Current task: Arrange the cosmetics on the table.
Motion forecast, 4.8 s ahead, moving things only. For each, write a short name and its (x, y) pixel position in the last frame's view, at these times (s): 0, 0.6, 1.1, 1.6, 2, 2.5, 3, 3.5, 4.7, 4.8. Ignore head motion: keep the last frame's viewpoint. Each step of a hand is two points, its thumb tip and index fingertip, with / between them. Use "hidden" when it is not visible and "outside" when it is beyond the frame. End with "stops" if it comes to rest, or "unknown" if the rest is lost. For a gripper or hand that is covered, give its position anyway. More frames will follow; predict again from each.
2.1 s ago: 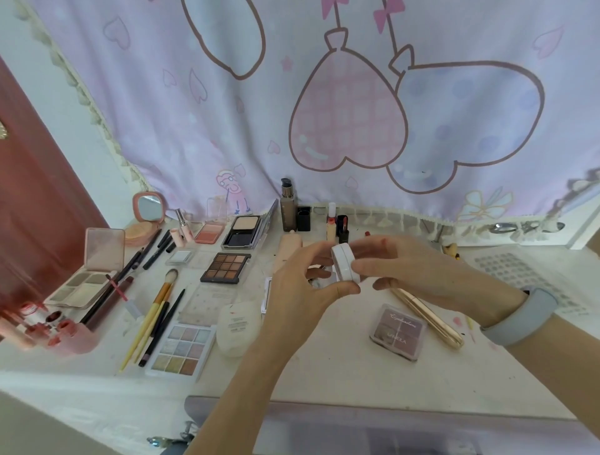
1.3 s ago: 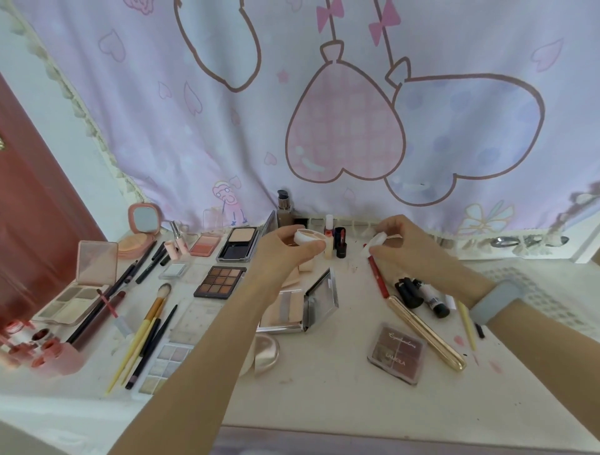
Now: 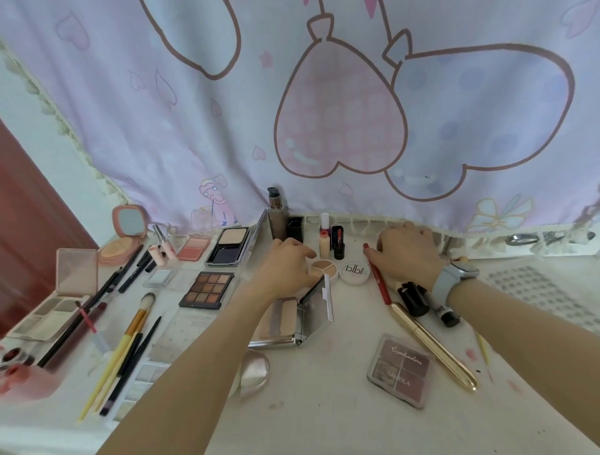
red eyeliner pen: (379, 280) (381, 244) (322, 301) (240, 394) (249, 399) (193, 398) (261, 389) (393, 371) (337, 380) (337, 379)
red eyeliner cap: hidden hidden hidden hidden hidden (115, 399) hidden hidden (321, 386) (324, 386)
left hand: (317, 270)/(315, 250) (310, 242)/(314, 229) (287, 327)/(308, 306) (224, 412)/(243, 397) (240, 413)/(251, 397) (161, 393)/(173, 385) (245, 409)/(261, 399) (225, 442)/(245, 390) (319, 422)/(326, 385) (319, 418)/(328, 382)
right hand: (365, 242)/(384, 252) (377, 210)/(384, 222) (337, 285)/(326, 288) (234, 372)/(219, 398) (252, 377)/(241, 398) (241, 408)/(224, 414) (275, 363)/(269, 374) (440, 352)/(451, 372) (357, 422)/(347, 395) (354, 423)/(343, 394)

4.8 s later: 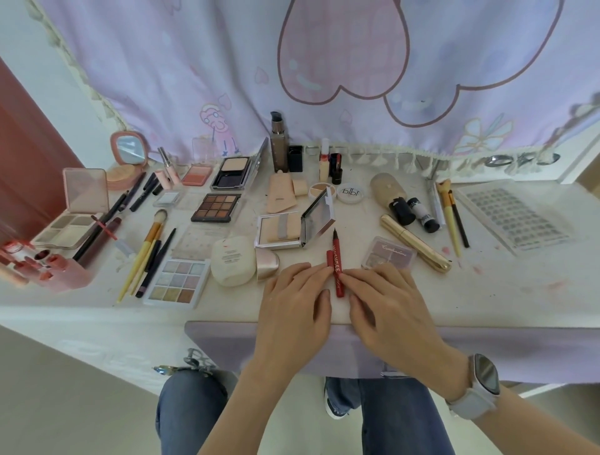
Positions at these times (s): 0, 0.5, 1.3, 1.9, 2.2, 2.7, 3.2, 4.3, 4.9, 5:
red eyeliner pen: (337, 264) (337, 253) (326, 255) (320, 252) stops
red eyeliner cap: (330, 259) (329, 257) (322, 259) (315, 262) stops
four-pan eyeshadow palette with clear lid: (390, 256) (382, 263) (385, 272) (369, 271) (362, 272) (376, 279) (373, 273) (368, 280) (376, 284) (376, 284)
left hand: (324, 290)/(329, 269) (345, 297)/(341, 276) (338, 291)/(325, 274) (366, 286)/(349, 248) (368, 292)/(351, 246) (379, 291)/(363, 255) (364, 289)/(348, 255) (369, 315)/(365, 295) (364, 315)/(362, 291) (359, 306)/(359, 282)
right hand: (351, 292)/(342, 277) (380, 280)/(385, 256) (375, 280)/(357, 251) (368, 295)/(367, 270) (367, 298)/(356, 272) (386, 274)/(365, 255) (383, 215)/(366, 218) (389, 248)/(362, 244) (409, 257)/(411, 234) (412, 252)/(408, 230)

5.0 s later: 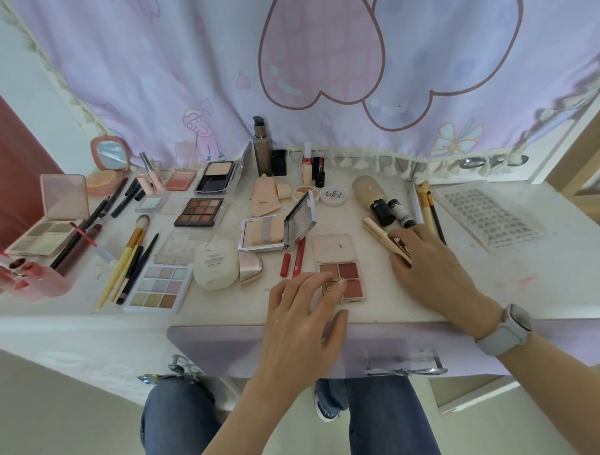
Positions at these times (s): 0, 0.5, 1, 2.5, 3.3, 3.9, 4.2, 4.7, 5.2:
gold mascara tube: (384, 238) (373, 262) (373, 242) (285, 223) (352, 269) (361, 253) (350, 233) (365, 237) (375, 240)
mascara wand with gold cap: hidden hidden (335, 263) (339, 251) (383, 245) (429, 216) (473, 195) (452, 236) (428, 245)
left hand: (341, 305)/(340, 282) (360, 274)/(352, 255) (349, 263)/(338, 273) (331, 252)/(320, 229) (367, 282)/(362, 267) (350, 253)/(366, 260) (339, 245)/(362, 234) (383, 241)/(385, 227) (376, 286)/(374, 270)
right hand: (393, 251)/(388, 231) (377, 233)/(372, 252) (376, 234)/(362, 217) (335, 234)/(331, 255) (383, 224)/(369, 235) (439, 207)/(426, 206) (479, 201)/(477, 199) (445, 241)/(457, 239) (417, 254)/(414, 237)

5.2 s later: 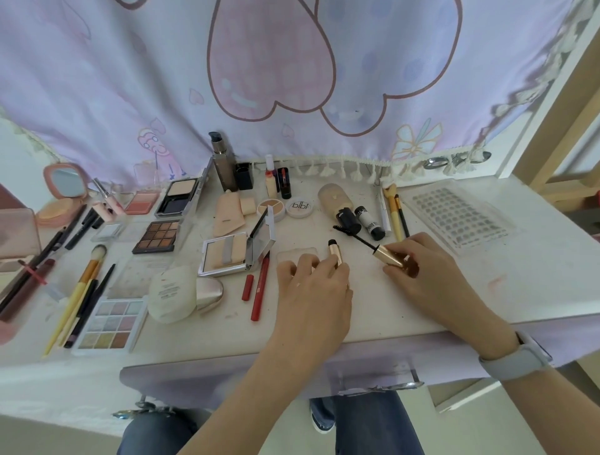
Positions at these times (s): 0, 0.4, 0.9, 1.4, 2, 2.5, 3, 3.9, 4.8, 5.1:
gold mascara tube: (335, 255) (335, 266) stops
mascara wand with gold cap: (389, 257) (376, 256) (375, 255) (374, 256) stops
beige foundation bottle: (335, 200) (335, 200) (335, 200) (335, 200) (335, 200) (335, 173) (274, 166) (247, 167) (244, 170) (239, 175)
black foundation cap with applicator: (348, 221) (348, 221) (348, 221) (348, 221) (346, 219) (368, 153) (298, 126) (263, 121) (260, 126) (269, 81)
left hand: (343, 302)/(340, 285) (335, 298)/(335, 280) (333, 290)/(332, 274) (337, 283)/(334, 264) (324, 271)/(327, 259) (312, 203)/(305, 168) (275, 175)/(272, 158) (245, 170)/(239, 155) (243, 174)/(235, 158) (238, 179)/(231, 160)
right hand: (384, 263)/(381, 246) (372, 260)/(367, 241) (372, 259)/(366, 239) (367, 261)/(364, 234) (335, 224)/(360, 219) (361, 146)/(370, 167) (309, 118)/(288, 118) (256, 101)/(239, 98) (238, 100)/(256, 118) (261, 58)/(253, 75)

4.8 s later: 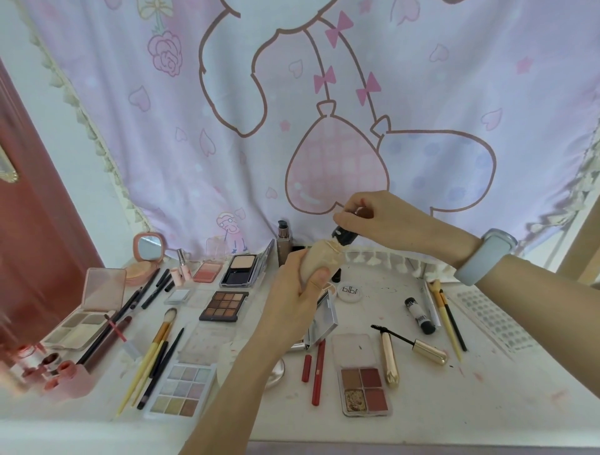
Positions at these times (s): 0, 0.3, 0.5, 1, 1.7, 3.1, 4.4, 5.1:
beige foundation bottle: (322, 261) (317, 264) (318, 266) (322, 264) (322, 265) (314, 271) (369, 257) (370, 270)
black foundation cap with applicator: (346, 233) (361, 206) (367, 200) (356, 218) (360, 223) (391, 190) (414, 271) (409, 278)
left hand: (324, 266)/(320, 253) (319, 269)/(316, 254) (320, 271)/(317, 256) (323, 269)/(321, 254) (327, 269)/(327, 257) (321, 275)/(318, 262) (375, 258)/(366, 258) (378, 281)/(372, 262)
right hand: (330, 212)/(340, 225) (353, 189)/(348, 200) (362, 185)/(352, 193) (360, 216)/(344, 213) (366, 226)/(348, 220) (391, 188)/(383, 181) (408, 271)/(409, 265) (404, 277)/(406, 270)

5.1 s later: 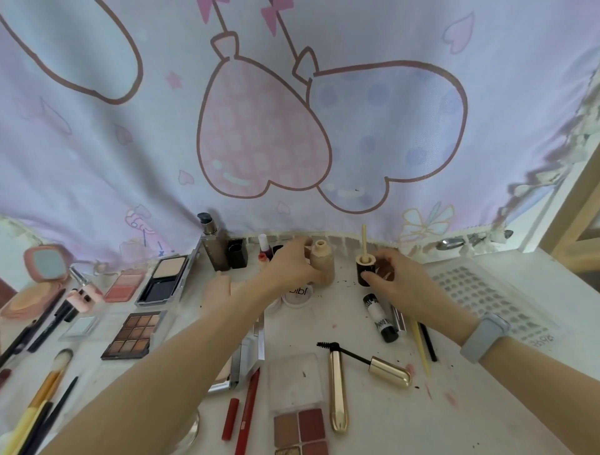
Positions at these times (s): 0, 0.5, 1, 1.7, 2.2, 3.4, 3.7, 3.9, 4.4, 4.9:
black foundation cap with applicator: (367, 270) (357, 271) (336, 265) stops
black-and-white lip tint tube: (382, 322) (382, 322) (382, 322) (354, 336) (321, 352) outside (235, 447) (240, 453) (264, 445) (235, 297)
patterned lip tint cap with applicator: hidden hidden hidden hidden hidden (265, 435) (275, 422) (284, 419) (315, 400) (403, 283)
left hand: (330, 277)/(324, 250) (326, 278)/(328, 255) (324, 274)/(318, 250) (297, 263)/(296, 243) (297, 350)/(304, 306) (180, 452)/outside (258, 438)/(254, 411) (270, 448)/(256, 408) (272, 423)/(276, 411) (244, 291)/(266, 295)
right hand: (361, 269)/(362, 259) (351, 272)/(353, 262) (333, 266)/(332, 258) (348, 303)/(355, 278) (323, 342)/(329, 295) (260, 412)/(270, 424) (272, 400)/(282, 403) (281, 389)/(282, 405) (315, 378)/(306, 384) (409, 281)/(394, 281)

